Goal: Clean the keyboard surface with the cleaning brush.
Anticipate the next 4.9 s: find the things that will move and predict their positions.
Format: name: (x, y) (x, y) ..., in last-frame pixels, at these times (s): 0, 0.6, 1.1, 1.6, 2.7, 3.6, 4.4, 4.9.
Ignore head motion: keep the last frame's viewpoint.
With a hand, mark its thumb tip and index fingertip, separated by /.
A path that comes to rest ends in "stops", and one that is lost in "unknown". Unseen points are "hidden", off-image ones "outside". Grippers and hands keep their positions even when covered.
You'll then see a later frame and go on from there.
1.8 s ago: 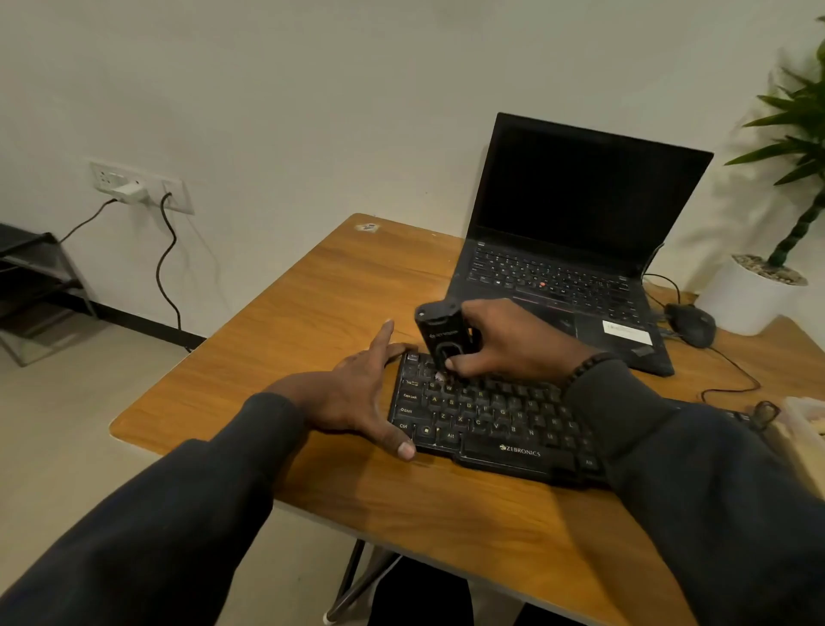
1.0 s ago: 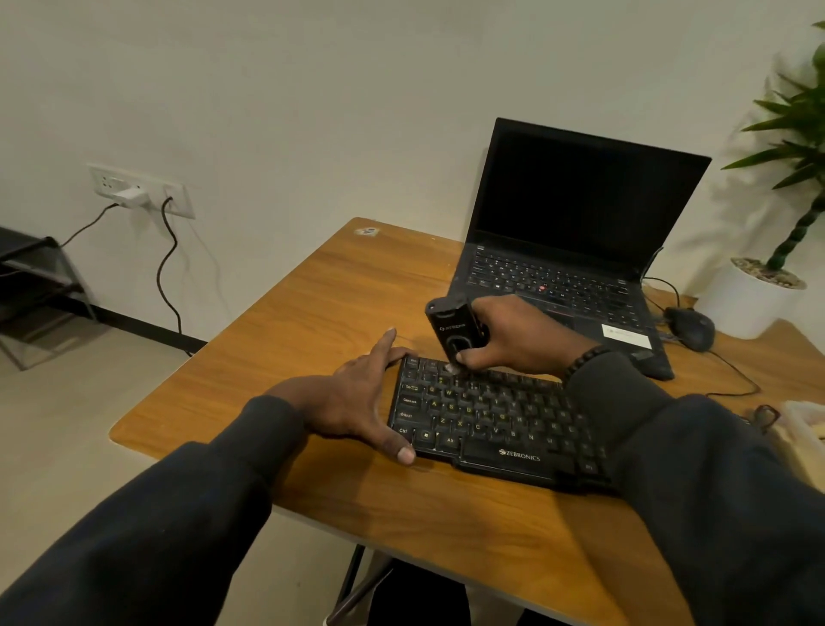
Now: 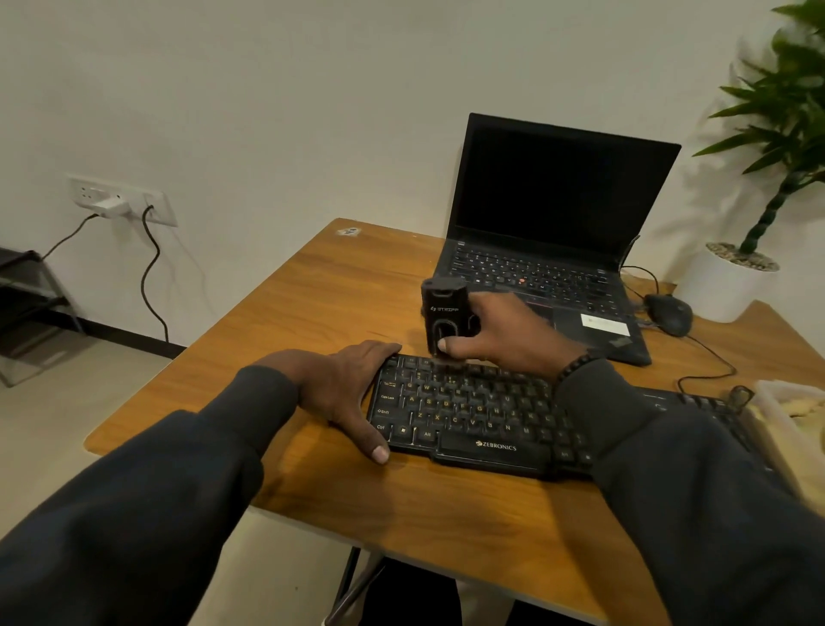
black cleaning brush: (446, 318) (414, 325) (411, 314) (484, 333) (494, 339) (531, 342) (516, 335) (553, 343)
left hand: (387, 450)/(405, 339) (387, 444)/(380, 315) (388, 448)/(381, 315) (448, 455)/(462, 347) (437, 456)/(461, 356) stops
right hand: (441, 347)/(444, 322) (403, 348)/(410, 325) (402, 340)/(409, 316) (472, 355)/(476, 327) (488, 363)/(489, 334) (519, 368)/(518, 331) (510, 359)/(510, 334) (543, 364)/(542, 334)

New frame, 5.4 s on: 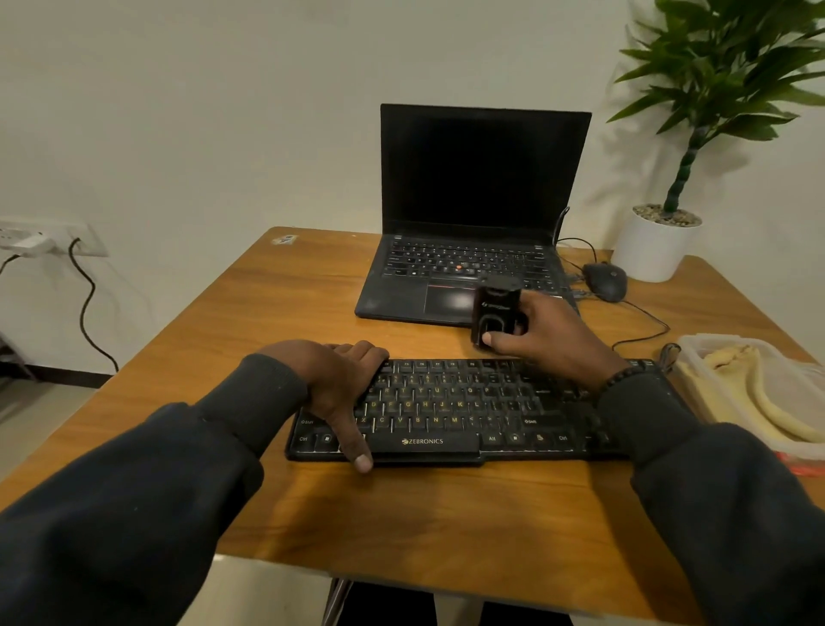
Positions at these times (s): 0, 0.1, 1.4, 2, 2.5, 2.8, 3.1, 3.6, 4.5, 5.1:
black cleaning brush: (496, 315) (496, 330) (548, 328) (592, 330) (605, 348) (613, 354) (589, 353) (597, 330) (584, 348) (595, 356)
left hand: (363, 460)/(395, 353) (362, 461)/(393, 352) (481, 470)/(477, 362) stops
right hand: (484, 340)/(487, 306) (487, 355)/(486, 322) (536, 345)/(540, 330) (576, 350)/(582, 333) (584, 370)/(594, 354) (591, 377)/(596, 363) (572, 378)/(580, 356) (578, 347)/(589, 330) (575, 374)/(581, 351) (581, 382)/(585, 349)

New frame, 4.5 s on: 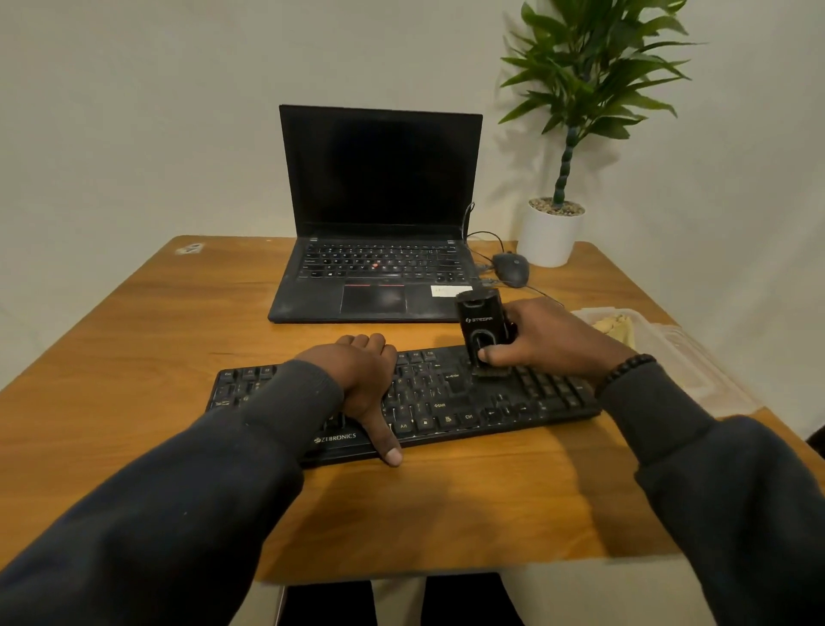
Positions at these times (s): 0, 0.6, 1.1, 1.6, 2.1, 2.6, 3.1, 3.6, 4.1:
black cleaning brush: (483, 330) (495, 336) (516, 331) (477, 333) (523, 293) (523, 306) (542, 319) (589, 310) (663, 367)
left hand: (392, 459)/(391, 353) (391, 461)/(390, 356) (391, 462)/(390, 355) (392, 463)/(391, 355) (386, 459)/(391, 352) (380, 457)/(390, 349) (366, 457)/(381, 347) stops
right hand: (476, 354)/(483, 333) (483, 361)/(486, 332) (500, 356)/(506, 337) (466, 359)/(470, 341) (505, 315)/(513, 305) (509, 325)/(518, 306) (537, 344)/(534, 317) (567, 317)/(551, 326) (653, 375)/(617, 374)

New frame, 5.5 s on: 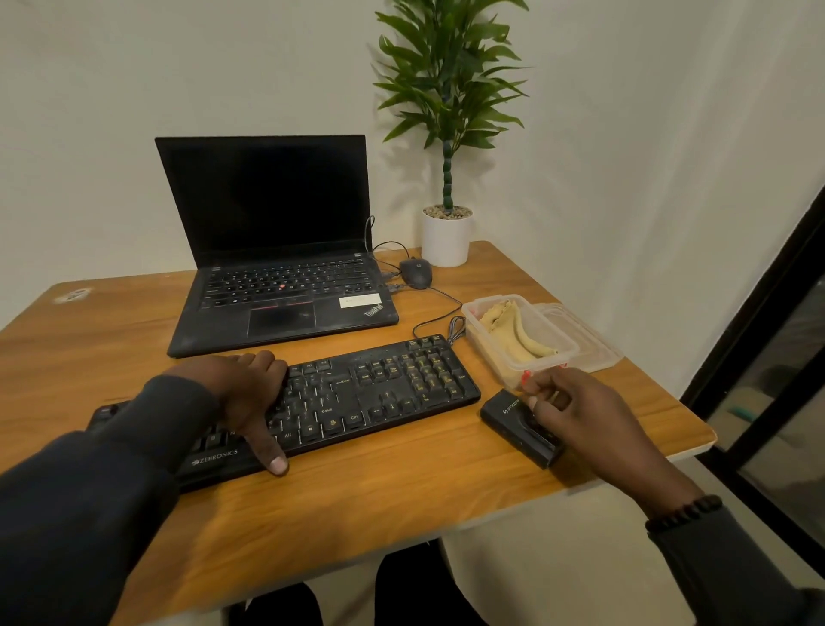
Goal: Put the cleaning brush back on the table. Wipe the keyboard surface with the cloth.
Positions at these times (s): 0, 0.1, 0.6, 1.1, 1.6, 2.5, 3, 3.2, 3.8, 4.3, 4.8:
yellow cloth: (513, 333) (513, 333) (504, 323) (497, 313) (518, 287) (370, 341) (382, 368) (389, 330) (380, 352) (401, 336) (356, 366)
left hand: (285, 467)/(288, 361) (292, 468)/(294, 356) (420, 429)/(396, 329) (415, 432)/(395, 335) (395, 436)/(384, 336) (376, 439)/(358, 354) (377, 438)/(360, 351) (376, 440)/(360, 354) (376, 438)/(357, 352) (374, 440)/(358, 348) (375, 433)/(360, 346)
right hand: (532, 400)/(524, 391) (536, 374)/(527, 371) (529, 325)/(528, 326) (521, 320)/(517, 322) (546, 268)/(539, 274) (396, 348)/(392, 332) (386, 394)/(379, 350) (415, 327)/(400, 331) (394, 377)/(379, 338) (441, 307)/(426, 311) (379, 398)/(366, 355)

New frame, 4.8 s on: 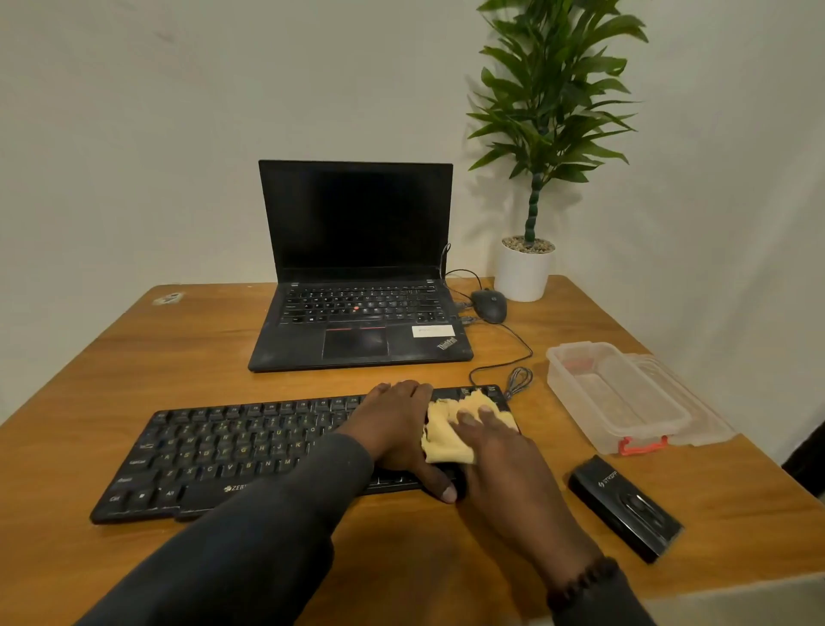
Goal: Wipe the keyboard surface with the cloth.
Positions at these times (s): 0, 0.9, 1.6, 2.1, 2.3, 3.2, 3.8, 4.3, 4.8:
yellow cloth: (456, 423) (455, 428) (428, 381) (420, 442) (490, 398) (404, 464) (371, 387) (391, 424) (406, 406)
left hand: (450, 485)/(436, 383) (421, 487)/(407, 385) (416, 492)/(401, 380) (416, 493)/(393, 368) (399, 496)/(385, 373) (391, 494)/(381, 377) (359, 499)/(352, 378) (357, 505)/(344, 375) (315, 509)/(323, 379)
right hand: (460, 448)/(448, 398) (415, 463)/(414, 402) (431, 386)/(427, 374) (426, 443)/(411, 421) (494, 357)/(482, 365) (396, 470)/(386, 462) (373, 386)/(372, 384) (396, 408)/(396, 396) (326, 399)/(330, 394)

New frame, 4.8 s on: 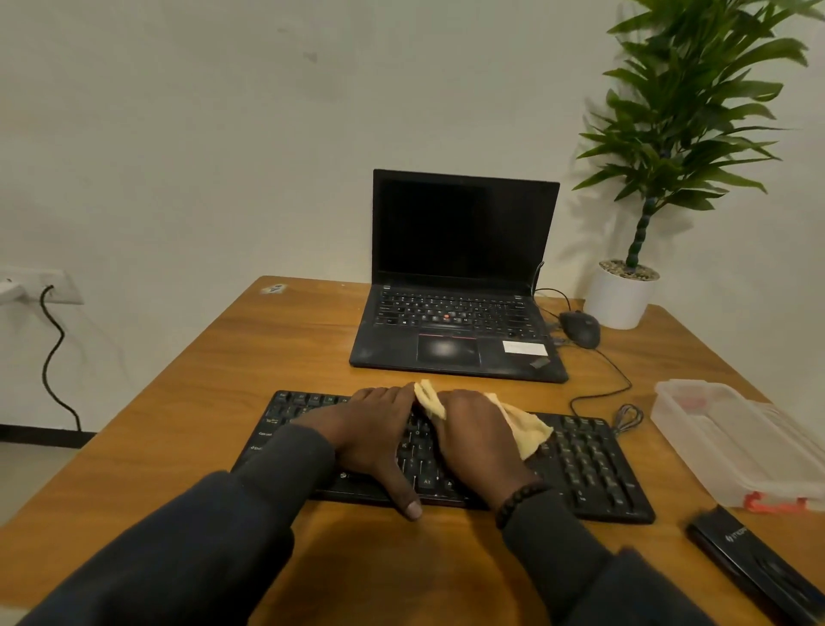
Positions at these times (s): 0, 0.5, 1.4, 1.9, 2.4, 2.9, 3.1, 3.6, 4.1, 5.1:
yellow cloth: (509, 421) (468, 474) (486, 428) (469, 466) (544, 398) (447, 416) (424, 415) (433, 447) (480, 442) (378, 403)
left hand: (420, 507)/(425, 382) (422, 505)/(417, 375) (424, 503)/(420, 363) (419, 505)/(418, 370) (343, 506)/(367, 382) (348, 505)/(367, 366) (350, 501)/(364, 364) (345, 507)/(364, 371) (275, 501)/(306, 375) (280, 497)/(302, 369)
right hand: (431, 402)/(432, 397) (442, 495)/(426, 447) (411, 413)/(422, 392) (415, 521)/(419, 434) (564, 365)/(551, 367) (388, 402)/(390, 384) (357, 400)/(363, 375) (452, 448)/(444, 408) (455, 466)/(463, 442) (318, 397)/(334, 379)

